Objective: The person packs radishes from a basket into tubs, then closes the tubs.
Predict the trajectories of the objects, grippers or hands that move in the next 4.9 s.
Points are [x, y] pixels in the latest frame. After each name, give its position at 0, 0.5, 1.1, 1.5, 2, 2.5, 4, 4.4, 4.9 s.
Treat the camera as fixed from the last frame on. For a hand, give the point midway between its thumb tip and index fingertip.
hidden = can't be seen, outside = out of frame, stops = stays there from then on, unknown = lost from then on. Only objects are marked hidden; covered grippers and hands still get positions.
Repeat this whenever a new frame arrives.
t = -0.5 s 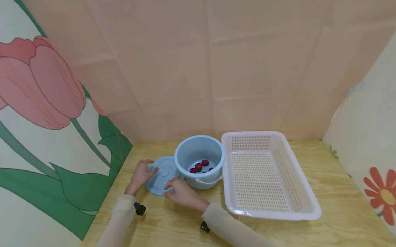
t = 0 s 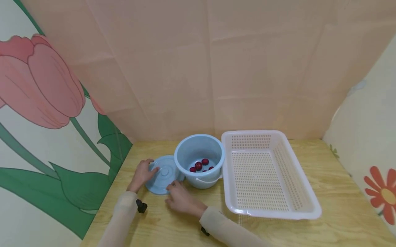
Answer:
light blue round bucket lid: [164, 174] [164, 174] [163, 174] [161, 177] [155, 175] [151, 174] [179, 151] [194, 150] [199, 153]
left hand: [163, 164] [162, 166] [161, 167] [159, 173] [151, 173] [146, 175] [173, 154] [187, 153] [192, 155]
right hand: [174, 195] [174, 192] [172, 187] [172, 188] [172, 177] [170, 172] [196, 148] [211, 146] [217, 149]

